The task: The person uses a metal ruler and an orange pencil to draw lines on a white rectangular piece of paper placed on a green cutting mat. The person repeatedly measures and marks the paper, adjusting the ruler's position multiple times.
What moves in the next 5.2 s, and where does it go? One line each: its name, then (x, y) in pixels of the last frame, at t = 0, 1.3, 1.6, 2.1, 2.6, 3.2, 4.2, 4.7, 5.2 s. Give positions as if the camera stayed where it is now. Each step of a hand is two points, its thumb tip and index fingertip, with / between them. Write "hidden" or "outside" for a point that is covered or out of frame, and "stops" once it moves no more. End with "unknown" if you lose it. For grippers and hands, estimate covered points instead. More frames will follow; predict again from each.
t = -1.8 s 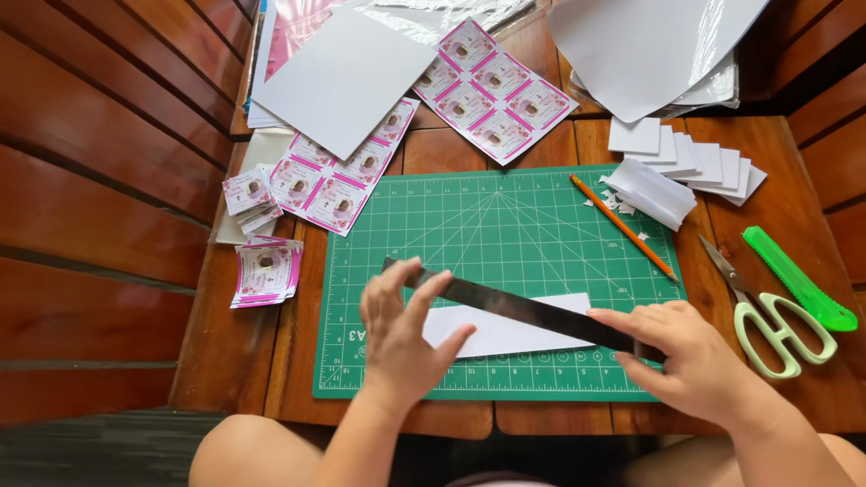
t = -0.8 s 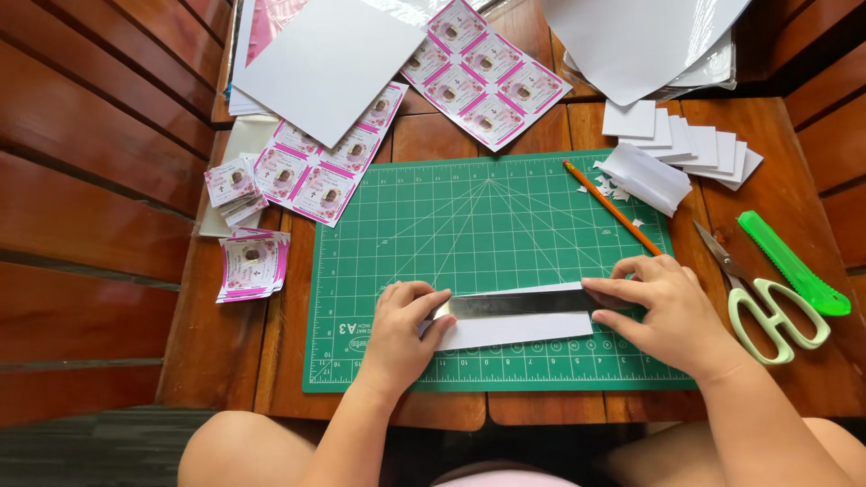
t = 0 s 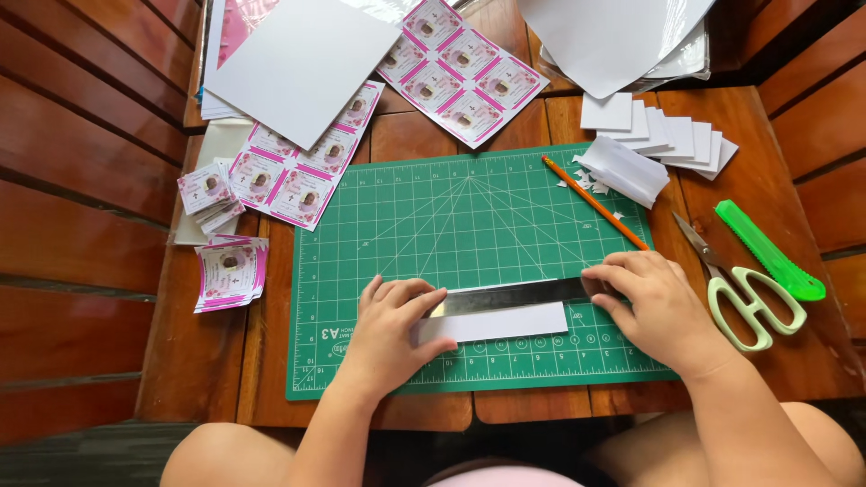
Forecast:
left hand: (453, 345)/(446, 295) (454, 324)/(449, 293) (450, 324)/(449, 294) (446, 316)/(448, 293) (447, 313)/(449, 295) (461, 335)/(422, 254) (444, 318)/(437, 296) (440, 314)/(438, 296) (437, 315)/(436, 298)
right hand: (598, 300)/(589, 276) (585, 307)/(577, 283) (585, 307)/(575, 284) (576, 309)/(564, 280) (568, 305)/(567, 280) (572, 308)/(572, 292) (569, 307)/(562, 285) stops

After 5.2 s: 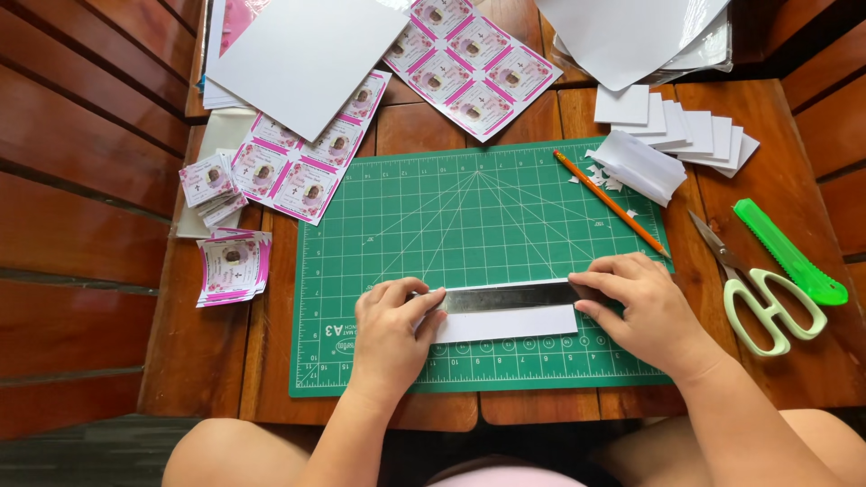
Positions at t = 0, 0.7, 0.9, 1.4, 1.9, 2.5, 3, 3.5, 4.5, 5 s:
left hand: (442, 313)/(442, 295) (453, 314)/(447, 293) (449, 313)/(445, 293) (482, 312)/(494, 298) (490, 306)/(497, 296) stops

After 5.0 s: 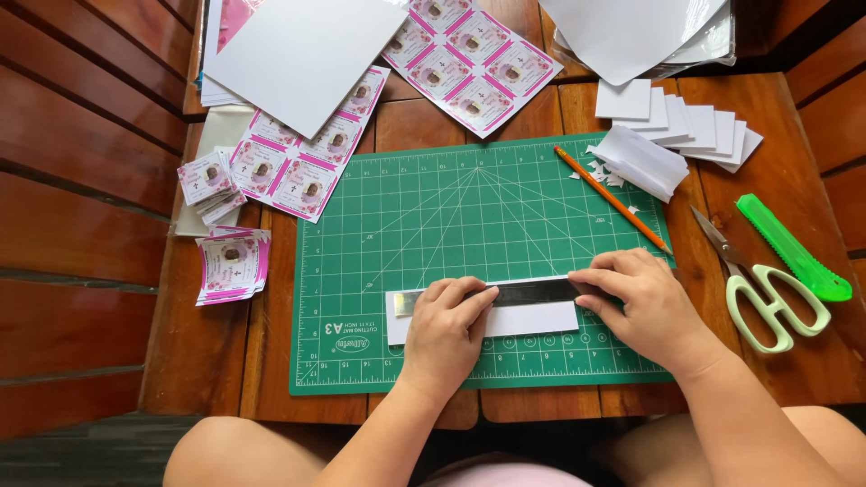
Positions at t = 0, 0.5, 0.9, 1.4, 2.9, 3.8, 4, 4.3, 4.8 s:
metal ruler: (521, 292) (519, 294) (516, 294) (512, 293) (583, 241) (516, 280) stops
white rectangular paper strip: (491, 313) (491, 313) (491, 313) (491, 313) (520, 298) (529, 279) stops
left hand: (486, 302)/(496, 291) (486, 302)/(496, 291) (476, 314)/(475, 292) (454, 321)/(406, 260) (504, 347)/(486, 289) (523, 294)/(489, 227) stops
right hand: (578, 298)/(576, 279) (577, 302)/(574, 278) (583, 300)/(567, 279) (587, 304)/(585, 288) (609, 295)/(598, 264) (550, 325)/(534, 292) (549, 364)/(548, 304) (572, 405)/(572, 344) (571, 404)/(569, 347)

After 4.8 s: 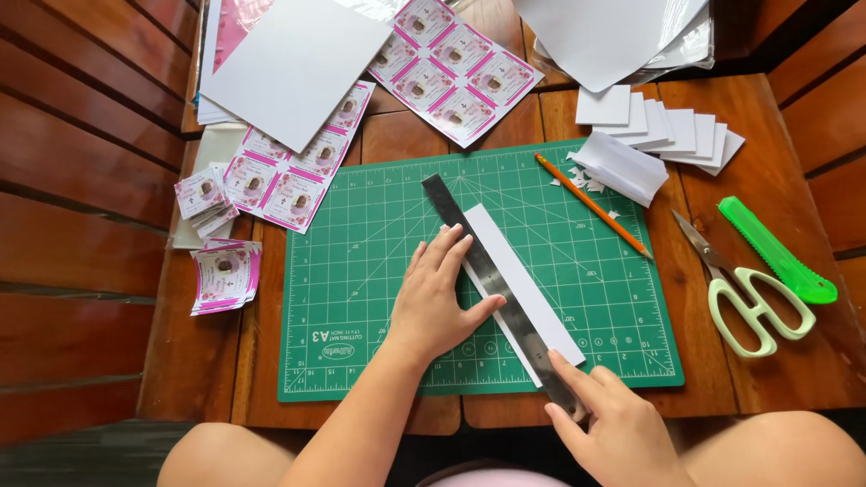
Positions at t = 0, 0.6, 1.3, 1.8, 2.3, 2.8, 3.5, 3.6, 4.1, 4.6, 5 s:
left hand: (502, 301)/(470, 237) (501, 300)/(469, 239) (501, 299)/(470, 238) (501, 298)/(471, 237) (502, 298)/(470, 237) (504, 297)/(471, 238) (498, 294)/(470, 238) (498, 295)/(468, 239) (496, 291)/(463, 231) stops
right hand: (555, 413)/(553, 356) (553, 421)/(566, 380) stops

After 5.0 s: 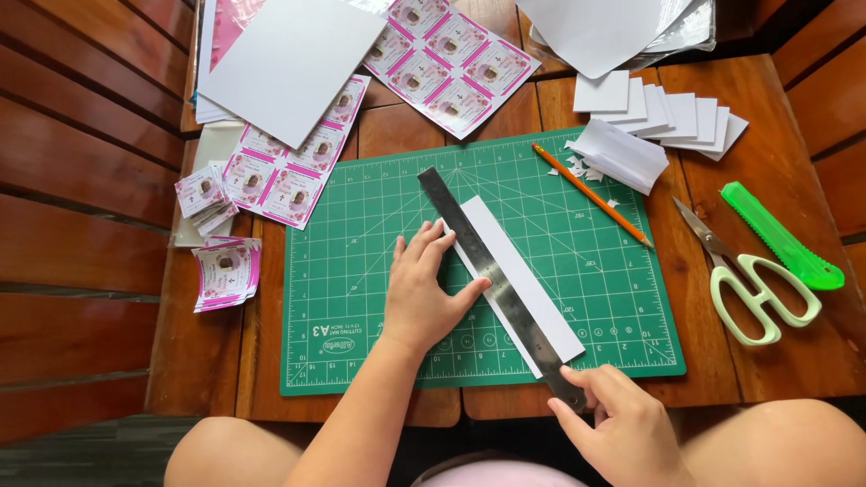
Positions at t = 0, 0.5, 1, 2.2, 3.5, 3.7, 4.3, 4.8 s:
orange pencil: (593, 195) (593, 195) (593, 195) (593, 195) (588, 190) (598, 186) (528, 197) (519, 209)
left hand: (488, 282)/(454, 234) (487, 282)/(464, 235) (491, 289)/(469, 243) (516, 320)/(485, 266) (520, 320)/(481, 272) (521, 319)/(481, 271) (517, 322)/(477, 271) (519, 322)/(477, 265)
right hand: (558, 404)/(566, 375) (557, 405)/(565, 375) (557, 404)/(566, 377) (558, 407)/(565, 377) (624, 225)/(632, 226) (622, 216)/(628, 220) (486, 198)/(483, 193) (480, 207)/(475, 204)

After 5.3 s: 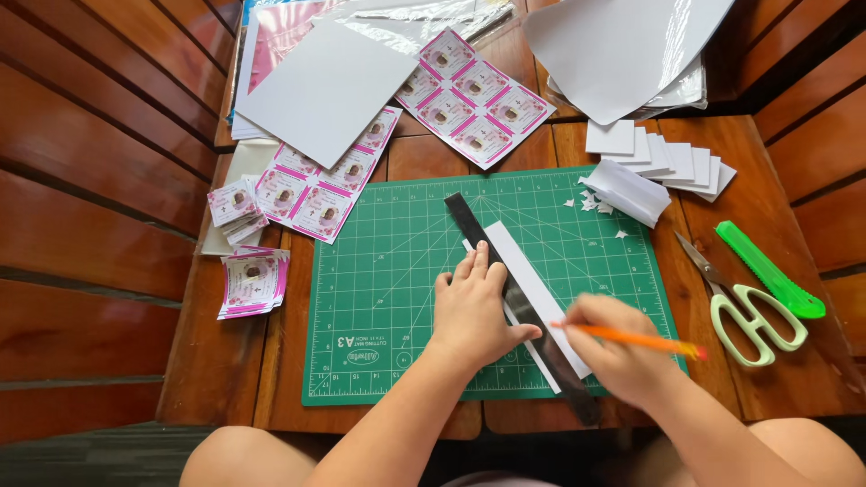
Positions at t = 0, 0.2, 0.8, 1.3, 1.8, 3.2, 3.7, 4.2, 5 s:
metal ruler: (517, 302) (518, 300) (515, 297) (552, 306) (594, 285) (491, 310) stops
white rectangular paper strip: (526, 303) (526, 303) (526, 303) (526, 303) (547, 288) (476, 324) stops
orange pencil: (629, 338) (684, 420) (569, 384) (625, 369) (719, 371) (594, 291) (592, 289) (571, 292) (569, 288)
left hand: (541, 336)/(503, 285) (542, 336)/(505, 285) (506, 336)/(487, 294) (527, 350)/(504, 289) (597, 334)/(541, 262) (467, 322)/(468, 304) (467, 318)/(470, 303) stops
right hand: (565, 325)/(582, 343) (639, 429)/(647, 438) (567, 404)/(583, 367) (619, 422)/(623, 411) (661, 417)/(660, 393) (600, 319)/(584, 297) (586, 317)/(580, 293) (572, 317)/(570, 296) (575, 312)/(573, 291)

